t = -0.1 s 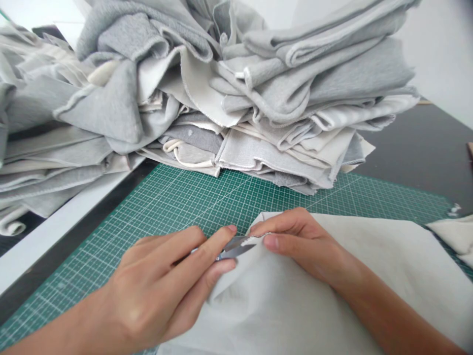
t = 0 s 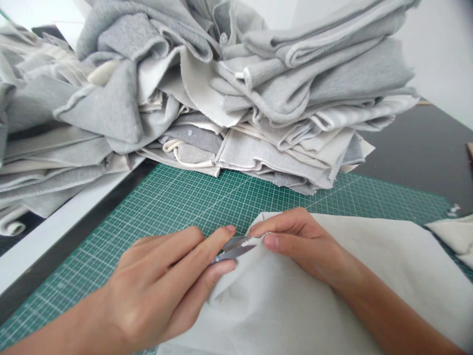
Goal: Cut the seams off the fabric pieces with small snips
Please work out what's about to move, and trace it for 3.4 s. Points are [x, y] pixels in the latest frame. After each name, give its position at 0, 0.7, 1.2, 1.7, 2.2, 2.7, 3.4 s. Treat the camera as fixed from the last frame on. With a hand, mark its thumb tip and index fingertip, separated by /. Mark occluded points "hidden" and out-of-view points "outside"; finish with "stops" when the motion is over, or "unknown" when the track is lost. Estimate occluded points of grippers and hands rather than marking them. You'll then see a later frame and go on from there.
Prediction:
small blue-handled snips: [223, 253] [199, 218] [186, 199] [188, 198] hidden hidden hidden
large off-white fabric piece: [310, 298] [315, 300] [315, 311] [316, 316] [316, 315] [320, 314] [329, 349]
right hand: [262, 241]/[240, 236] [264, 235]/[246, 234] [255, 247]/[253, 237] [253, 242]/[252, 233] [251, 231]/[251, 217] [242, 228]/[241, 205] [270, 262]/[241, 235]

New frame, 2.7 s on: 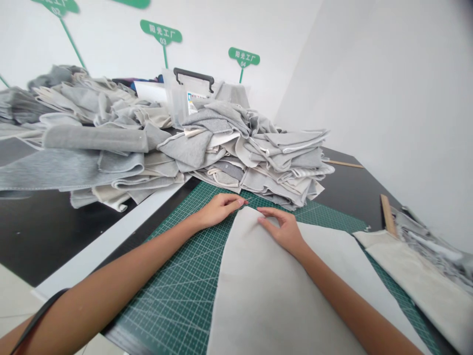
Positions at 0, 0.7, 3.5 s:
large off-white fabric piece: [299, 292] [304, 306] [307, 315]
left hand: [245, 201]/[245, 207] [246, 206]/[247, 204] [240, 216]/[240, 209]
right hand: [260, 219]/[258, 209] [277, 227]/[264, 216] unknown

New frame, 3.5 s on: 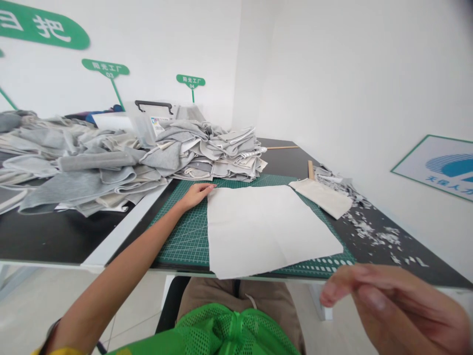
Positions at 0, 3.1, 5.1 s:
large off-white fabric piece: [266, 229] [214, 81] [194, 117]

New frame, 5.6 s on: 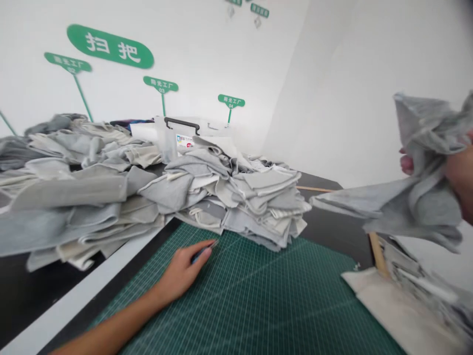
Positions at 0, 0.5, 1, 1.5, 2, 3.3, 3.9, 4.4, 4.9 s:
small blue-handled snips: [202, 250] [225, 299] [236, 253] [232, 260] [230, 261] [219, 249] [232, 280] stops
grey fabric piece with white seams: [418, 182] outside [277, 339] outside outside [256, 343] [260, 336] [271, 332] [268, 327]
left hand: [211, 251]/[216, 243] [235, 303]/[238, 285] [249, 263]/[250, 250] [245, 267]/[248, 257] [241, 259]/[248, 246] [230, 249]/[232, 237] [244, 286]/[252, 277] stops
right hand: [418, 150]/[404, 153] [347, 349]/[321, 334] [291, 300]/[283, 286] outside/[252, 344] outside/[362, 354] outside/[293, 319] [306, 315]/[295, 318] [316, 308]/[320, 331] [333, 329]/[335, 296]

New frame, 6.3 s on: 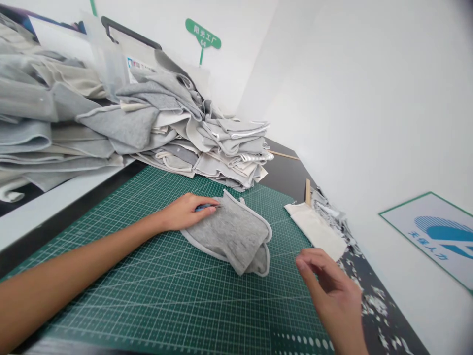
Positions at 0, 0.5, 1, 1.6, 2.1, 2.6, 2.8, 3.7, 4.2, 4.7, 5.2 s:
small blue-handled snips: [206, 207] [206, 209] [206, 208] [206, 209] [206, 209] [206, 209] [207, 212] [207, 216] [240, 279] [233, 339] [234, 335]
grey fabric piece with white seams: [233, 233] [229, 232] [230, 233] [229, 233] [229, 233] [228, 250] [228, 253] [234, 255] [237, 249] [239, 259] [238, 260]
left hand: [215, 210]/[221, 205] [215, 212]/[222, 207] [215, 212]/[222, 207] [215, 212]/[222, 207] [215, 212]/[221, 207] [215, 212]/[220, 206] [216, 215]/[220, 209] [217, 219]/[221, 210] [245, 275]/[227, 301] [240, 314]/[236, 333] [242, 310]/[244, 324]
right hand: [298, 264]/[300, 268] [242, 262]/[238, 266] [250, 268]/[246, 275] [247, 261]/[244, 270] [254, 261]/[249, 264] [245, 286]/[245, 297] [242, 301]/[245, 312] [266, 297]/[259, 301] [273, 291]/[268, 298] [275, 296]/[270, 298] [278, 298]/[273, 303]

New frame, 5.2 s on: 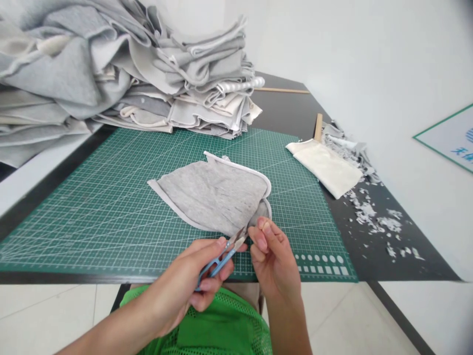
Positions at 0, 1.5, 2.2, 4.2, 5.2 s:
small blue-handled snips: [223, 257] [235, 243] [232, 248] [177, 229] [199, 250]
left hand: [228, 238]/[236, 249] [240, 235]/[242, 240] [241, 236]/[247, 238] [194, 241]/[196, 207] [183, 249]/[210, 240]
right hand: [263, 224]/[260, 229] [268, 230]/[262, 231] [270, 231]/[265, 232] [329, 204]/[323, 187] [264, 189]/[260, 200]

